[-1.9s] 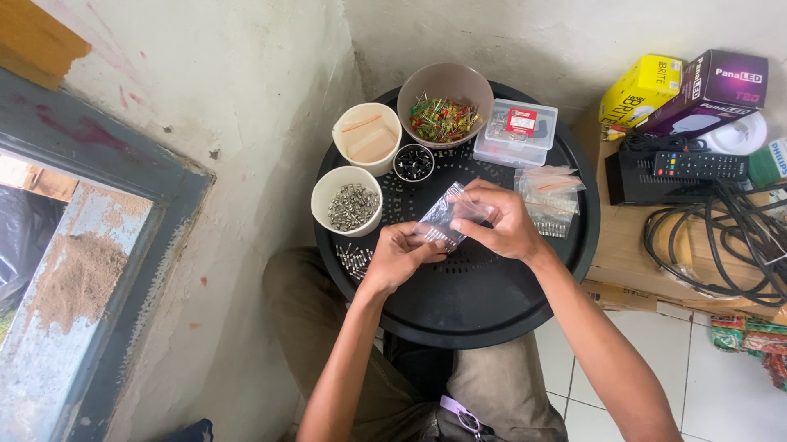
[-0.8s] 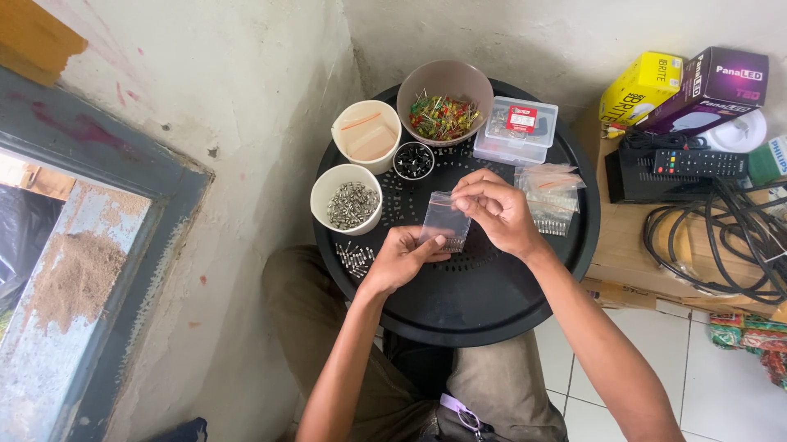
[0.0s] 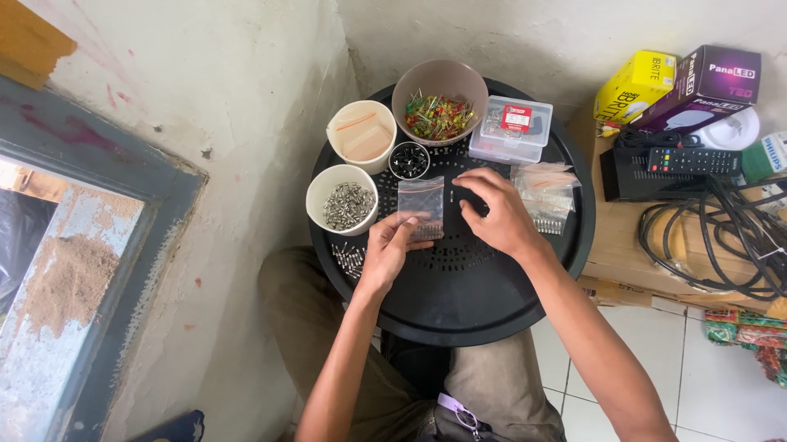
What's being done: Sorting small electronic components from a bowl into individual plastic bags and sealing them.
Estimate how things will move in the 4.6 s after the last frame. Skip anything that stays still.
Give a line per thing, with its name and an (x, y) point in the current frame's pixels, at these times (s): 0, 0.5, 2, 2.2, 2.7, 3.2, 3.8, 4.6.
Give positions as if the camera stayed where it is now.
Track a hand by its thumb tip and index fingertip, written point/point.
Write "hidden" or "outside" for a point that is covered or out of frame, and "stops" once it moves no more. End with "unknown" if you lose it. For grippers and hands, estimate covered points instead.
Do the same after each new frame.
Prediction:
clear zip bag of fuses: (421, 209) (418, 209) (427, 234) (428, 235) (428, 232) (429, 234) (434, 228) (435, 224)
left hand: (412, 218)/(430, 214) (410, 218)/(428, 216) (423, 217)/(433, 221) (424, 216)/(432, 224) (419, 213)/(431, 219) (420, 213)/(440, 224) (422, 207)/(441, 230) (422, 212)/(435, 229)
right hand: (464, 200)/(454, 182) (455, 207)/(453, 207) (431, 208)/(429, 204) (431, 210)/(426, 209) (425, 221)/(422, 212) (429, 220)/(419, 214) (428, 217)/(424, 211) (428, 216)/(427, 211)

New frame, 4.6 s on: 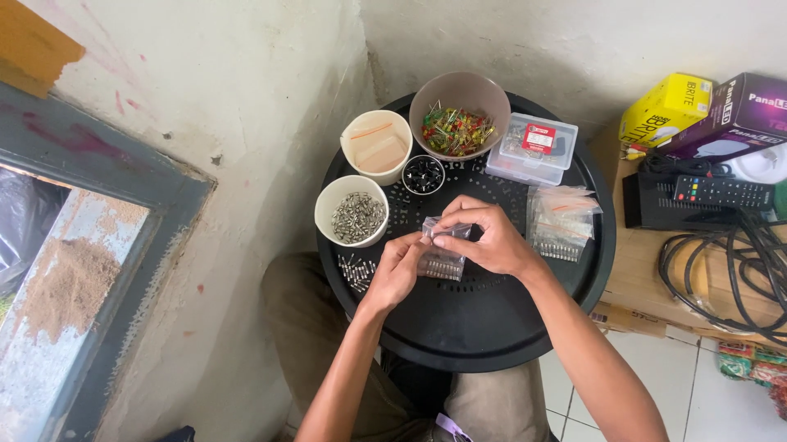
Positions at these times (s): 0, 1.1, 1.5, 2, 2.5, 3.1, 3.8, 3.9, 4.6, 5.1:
clear zip bag of fuses: (443, 249) (449, 248) (448, 250) (445, 249) (447, 239) (452, 227) (442, 224) (440, 224) (438, 243) (438, 243)
left hand: (430, 235)/(442, 254) (433, 263)/(447, 238) (433, 268)/(448, 236) (437, 270)/(447, 236) (442, 264)/(450, 240) (438, 246)/(445, 237) (431, 239)/(433, 232) (432, 239)/(434, 233) (436, 236)/(433, 230) (432, 228)/(436, 231)
right hand: (437, 240)/(436, 235) (441, 241)/(440, 238) (440, 244)/(447, 241) (441, 242)/(438, 242) (442, 235)/(441, 234) (451, 230)/(448, 205) (452, 247)/(452, 190) (451, 242)/(447, 208) (447, 251)/(445, 241) (450, 251)/(449, 241)

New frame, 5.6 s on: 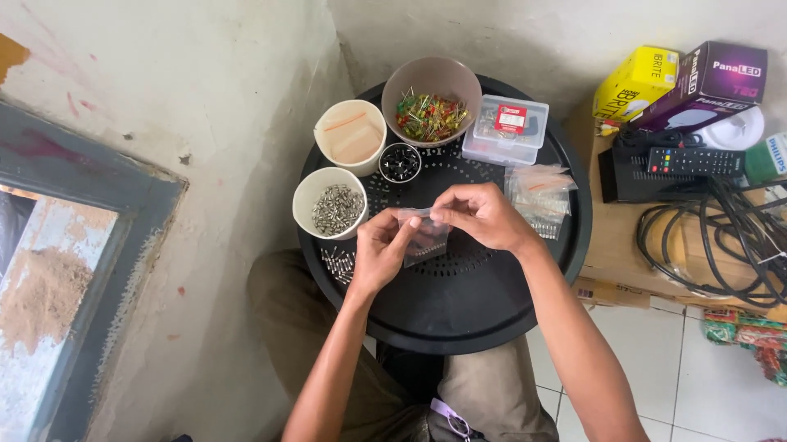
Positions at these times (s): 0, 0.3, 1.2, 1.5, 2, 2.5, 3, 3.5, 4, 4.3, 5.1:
clear zip bag of fuses: (423, 237) (426, 238) (425, 241) (425, 242) (426, 236) (422, 223) (426, 217) (430, 218) (428, 229) (428, 238) (426, 240)
left hand: (419, 218)/(423, 220) (420, 221)/(423, 224) (420, 220)/(424, 218) (421, 222)/(422, 217) (420, 220)/(421, 216) (424, 228)/(419, 217) (426, 234)/(418, 217) (424, 234)/(416, 218) (423, 230)/(418, 222) (412, 215)/(416, 217) (419, 221)/(420, 219)
right hand: (436, 216)/(432, 215) (432, 222)/(431, 216) (433, 217)/(433, 217) (435, 216)/(431, 216) (439, 216)/(439, 212) (436, 226)/(438, 203) (438, 231)/(439, 217) (433, 231)/(434, 217) (439, 210)/(433, 213) (437, 215)/(430, 223) (431, 238)/(427, 229)

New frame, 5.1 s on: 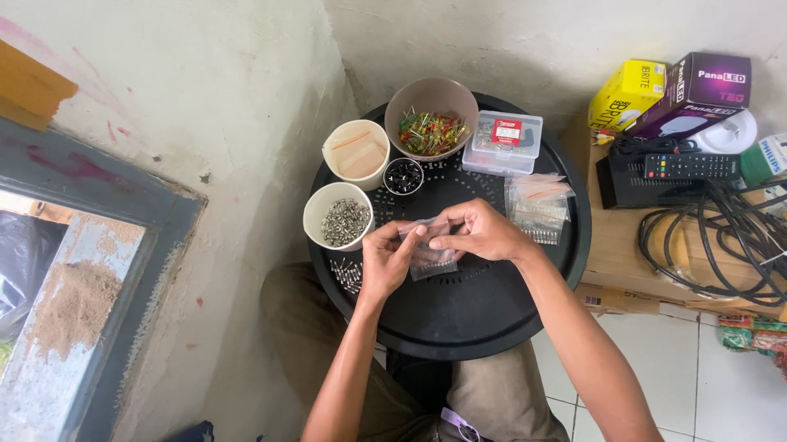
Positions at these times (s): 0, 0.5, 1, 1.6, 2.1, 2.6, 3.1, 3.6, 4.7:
clear zip bag of fuses: (429, 248) (438, 236) (446, 227) (522, 260) (542, 221) (540, 203) (533, 198) (533, 205) (543, 200)
left hand: (422, 230)/(423, 228) (430, 239)/(424, 229) (432, 252)/(430, 234) (495, 269)/(499, 255) (521, 223)/(519, 212) (523, 208)/(519, 201) (514, 209)/(508, 193) (514, 215)/(510, 193) (490, 234)/(483, 232)
right hand: (434, 245)/(430, 238) (443, 232)/(441, 225) (452, 228)/(449, 221) (524, 257)/(524, 251) (550, 220)/(551, 215) (550, 192)/(548, 187) (554, 186)/(564, 167) (562, 195)/(561, 191) (543, 224)/(536, 216)

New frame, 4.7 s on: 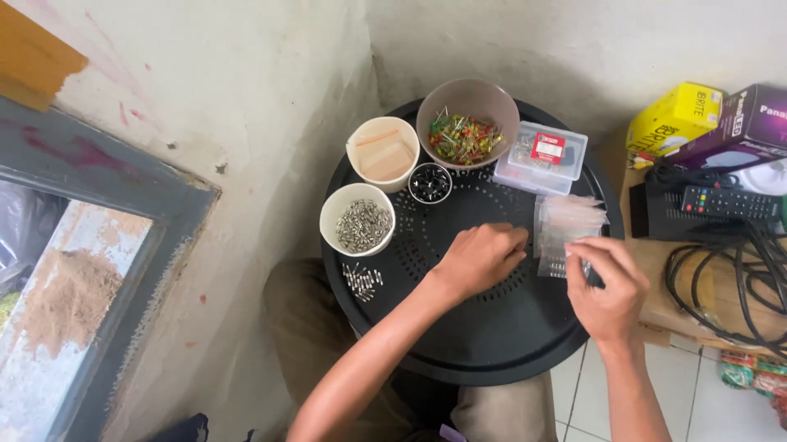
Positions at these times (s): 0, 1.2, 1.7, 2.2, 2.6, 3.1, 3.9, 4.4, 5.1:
left hand: (515, 256)/(508, 254) (375, 299)/(372, 282) (377, 300)/(374, 281) (376, 300)/(374, 280) (373, 297)/(368, 275) (376, 285)/(383, 277) (384, 279)/(391, 277) (428, 267)/(427, 273) (489, 231)/(494, 218)
right hand: (576, 254)/(571, 245) (389, 284)/(383, 283) (453, 248)/(447, 246) (504, 239)/(497, 227) (508, 232)/(502, 225) stops

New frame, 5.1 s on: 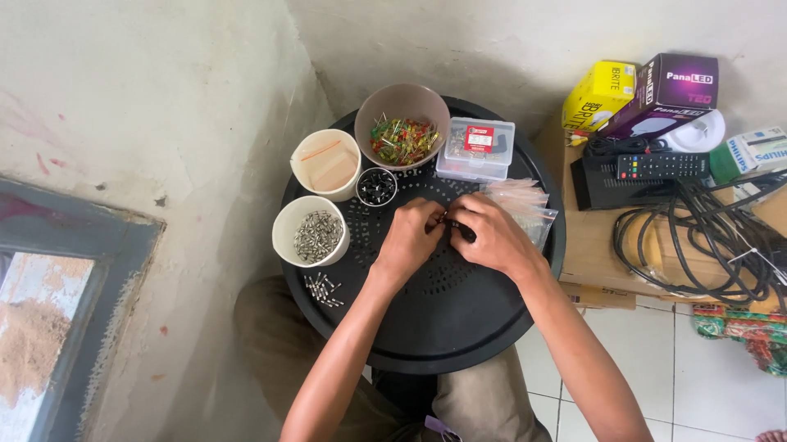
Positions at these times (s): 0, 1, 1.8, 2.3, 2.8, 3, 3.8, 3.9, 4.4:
left hand: (438, 229)/(442, 216) (442, 230)/(447, 215) (441, 231)/(446, 214) (441, 230)/(446, 213) (435, 236)/(441, 217) (410, 251)/(423, 235) (341, 302)/(345, 301) stops
right hand: (449, 225)/(449, 220) (454, 227)/(450, 218) (455, 224)/(449, 216) (453, 225)/(450, 217) (473, 230)/(452, 219) stops

